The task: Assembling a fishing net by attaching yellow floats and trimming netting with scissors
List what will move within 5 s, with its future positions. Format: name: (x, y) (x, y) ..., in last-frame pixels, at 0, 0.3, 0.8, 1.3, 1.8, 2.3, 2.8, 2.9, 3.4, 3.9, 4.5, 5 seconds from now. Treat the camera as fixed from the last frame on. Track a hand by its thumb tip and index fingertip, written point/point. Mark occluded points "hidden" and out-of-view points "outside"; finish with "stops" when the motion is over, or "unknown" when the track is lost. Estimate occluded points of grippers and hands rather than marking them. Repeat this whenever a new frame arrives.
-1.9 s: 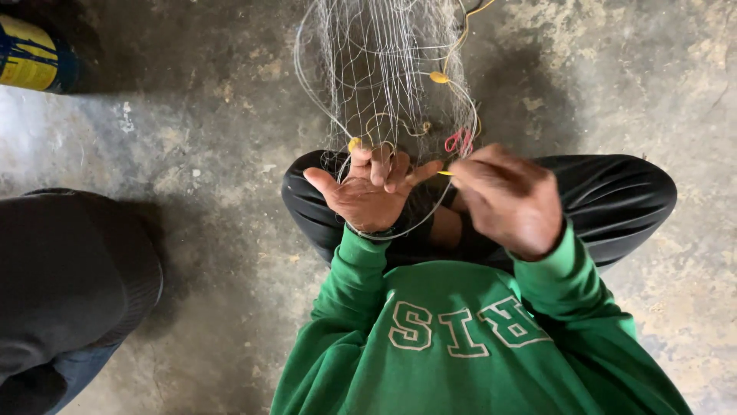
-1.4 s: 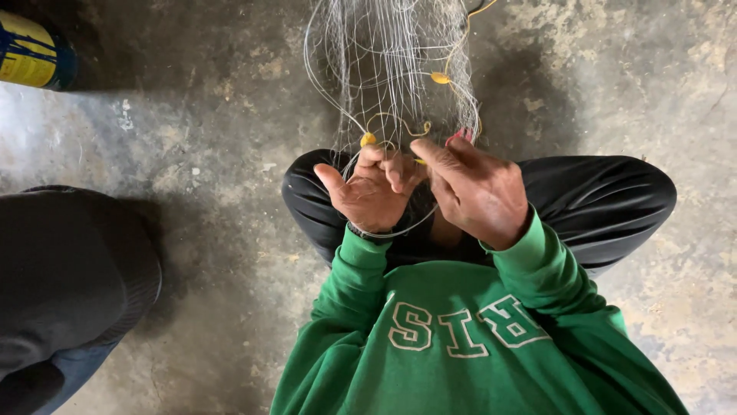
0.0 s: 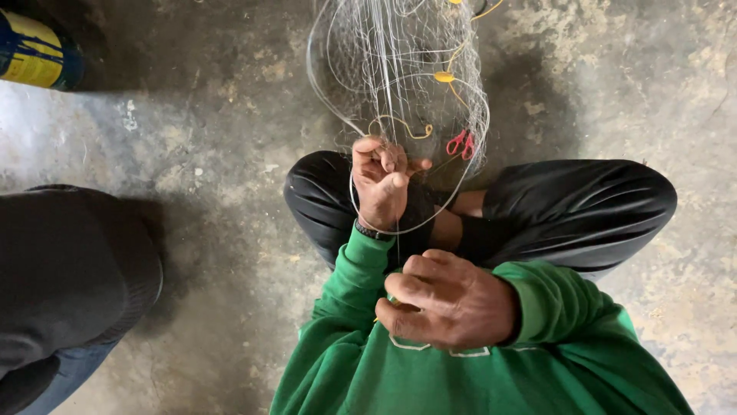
fishing net with yellow floats: (397, 76) (395, 80) (395, 78) (394, 78) (393, 80) (389, 78) (383, 80) (382, 81) (391, 80) stops
yellow netting needle: (378, 319) (381, 282) (386, 224) (391, 169) (541, 130) (466, 142) (456, 102) (457, 101) (384, 224) (403, 166) (401, 186) (401, 192)
left hand: (403, 178)/(377, 150) (373, 198)/(375, 144) (374, 196)/(388, 145) (350, 162)/(403, 147) (373, 171)/(392, 146) (350, 165)/(384, 147) (345, 165)/(382, 145) (347, 163)/(383, 145) (393, 186)/(380, 147) (404, 199)/(391, 156) (386, 180)/(408, 164) (399, 165)/(413, 158)
right hand: (390, 305)/(384, 306) (452, 246)/(426, 242) (421, 181)/(396, 159) (405, 168)/(388, 162) (521, 124)/(512, 122) (448, 155)/(472, 164) (425, 122)/(425, 130) (426, 122)/(424, 129) (388, 227)/(374, 208) (413, 160)/(412, 167) (408, 177)/(410, 184) (406, 185)/(401, 186)

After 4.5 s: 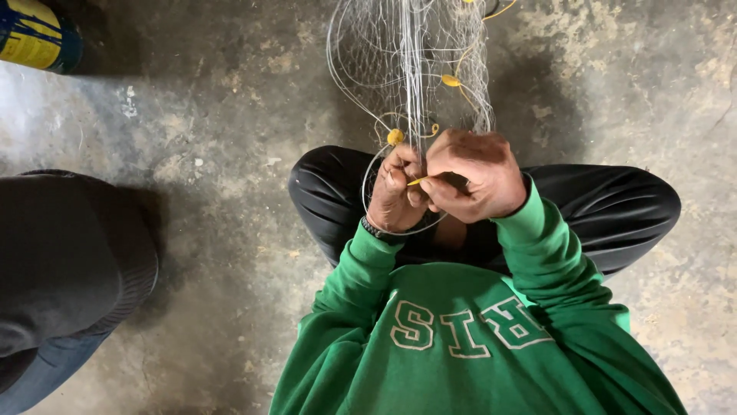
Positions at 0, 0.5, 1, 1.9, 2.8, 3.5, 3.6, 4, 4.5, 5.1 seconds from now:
fishing net with yellow floats: (411, 74) (411, 73) (402, 72) (410, 65) (403, 62) (402, 57) (402, 57) (403, 57) (412, 58) (418, 62)
yellow netting needle: (417, 182) (417, 188) (551, 274) (472, 173) (468, 186) (444, 135) (440, 132) (435, 132) (451, 145) (442, 155)
left hand: (397, 176)/(419, 161) (411, 161)/(424, 155) (376, 159)/(400, 141) (359, 156)/(393, 142) (329, 171)/(358, 140) (331, 182)/(374, 138) (332, 183)/(379, 133) (347, 182)/(396, 145) (373, 179)/(409, 139) (422, 181)/(396, 140)
right hand: (424, 173)/(426, 180) (422, 181)/(417, 182) (591, 292)/(575, 296) (466, 186)/(463, 182) (463, 195)/(459, 192) (452, 136)/(448, 133) (451, 133)/(450, 136) (446, 133)/(451, 138) (441, 153)/(436, 157) (404, 259)/(380, 243)

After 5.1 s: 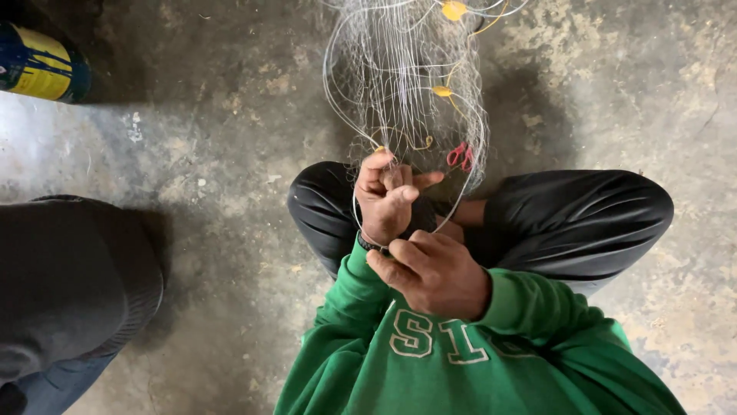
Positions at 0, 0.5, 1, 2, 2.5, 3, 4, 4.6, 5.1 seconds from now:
fishing net with yellow floats: (403, 81) (398, 83) (401, 82) (396, 85) (394, 85) (390, 88) (394, 84) (392, 87) (387, 87)
yellow netting needle: (426, 168) (423, 174) (377, 274) (409, 176) (474, 234) (408, 288) (353, 313) (405, 195) (399, 187)
left hand: (414, 193)/(386, 154) (394, 202)/(379, 160) (400, 194)/(378, 153) (373, 186)/(381, 158) (332, 176)/(383, 153) (313, 187)/(374, 156) (410, 192)/(388, 157) (371, 220)/(376, 157) (373, 219)/(375, 163)
right hand: (394, 268)/(372, 253) (437, 178)/(431, 182) (396, 271)/(390, 269) (408, 174)/(416, 172) (462, 258)/(466, 260) (419, 280)/(403, 278) (375, 310)/(357, 300) (416, 194)/(410, 197) (414, 178)/(411, 190)

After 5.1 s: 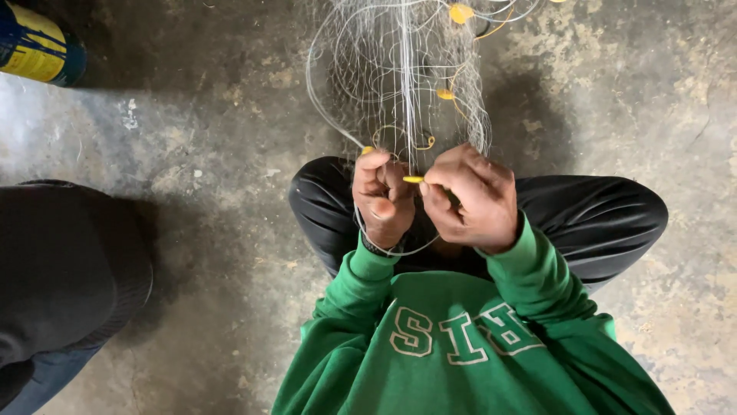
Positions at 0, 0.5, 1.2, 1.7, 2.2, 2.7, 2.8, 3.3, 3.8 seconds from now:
yellow netting needle: (415, 180) (417, 185) (403, 294) (410, 241) (417, 189) (424, 141) (424, 142) (473, 180) hidden
left hand: (383, 212)/(385, 157) (377, 163)/(407, 151) (426, 176)/(388, 142) (373, 170)/(408, 140) (374, 156)/(412, 133) (353, 145)/(419, 136) (352, 146)/(417, 135) (377, 152)/(388, 133) (393, 182)/(389, 137)
right hand: (430, 171)/(427, 183) (411, 186)/(414, 192) (406, 292)/(403, 294) (425, 163)/(412, 154) (440, 155)/(405, 139) (438, 136)/(413, 118) (433, 139)/(414, 117) (479, 185)/(467, 157) (423, 269)/(402, 262)

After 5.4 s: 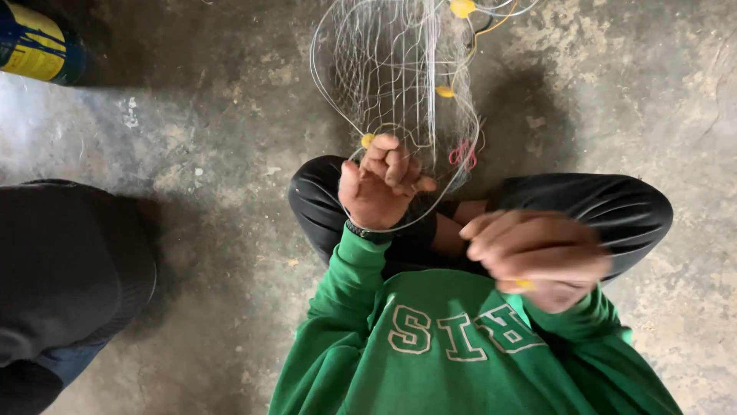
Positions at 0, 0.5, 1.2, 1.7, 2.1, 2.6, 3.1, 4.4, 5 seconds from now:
fishing net with yellow floats: (398, 78) (415, 76) (392, 78) (417, 81) (405, 81) (414, 80) (418, 84) (412, 87) (409, 88)
yellow netting needle: (523, 284) (442, 235) (353, 200) (374, 207) (375, 200) (382, 207) stops
red-handled scissors: (461, 157) (461, 157) (461, 157) (467, 144) (502, 133) (469, 175) (453, 170) (445, 167) (439, 163)
left hand: (347, 164)/(396, 140) (337, 199)/(379, 170) (328, 188)/(350, 203) (349, 189)/(371, 208) (348, 184)/(372, 194) (356, 190)/(380, 204) (359, 190)/(382, 204) (358, 187)/(385, 200) (360, 185)/(387, 199)
right hand: (506, 286)/(496, 272) (443, 250)/(441, 243) (490, 150)/(493, 156) (460, 141)/(481, 138) (502, 134)/(505, 120) (479, 179)/(476, 178) (466, 169)/(473, 177) (456, 168)/(464, 175) (446, 163)/(458, 173)

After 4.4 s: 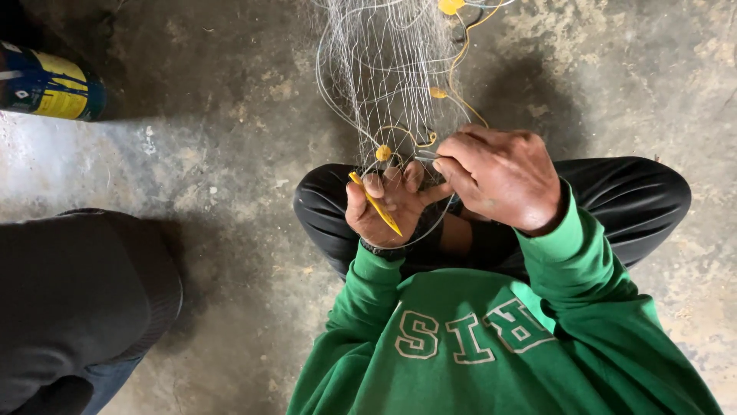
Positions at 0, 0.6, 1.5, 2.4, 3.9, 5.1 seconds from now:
fishing net with yellow floats: (389, 83) (387, 84) (384, 85) (372, 68) (396, 56) (466, 84)
yellow netting needle: (375, 204) (377, 204) (372, 199) (348, 198) (441, 162) (450, 168)
red-handled scissors: (433, 158) (424, 154) (440, 141) (458, 160) hidden (452, 175)
left hand: (349, 185)/(374, 195) (351, 183)/(376, 194) (348, 178)/(370, 190) (322, 182)/(343, 190) (343, 148)/(372, 134) (326, 181)/(342, 182)
right hand: (438, 157)/(448, 164) (428, 153)/(442, 162) (449, 141)/(451, 153) (456, 152)/(458, 152) (436, 184)/(426, 172) (626, 136)/(611, 144)

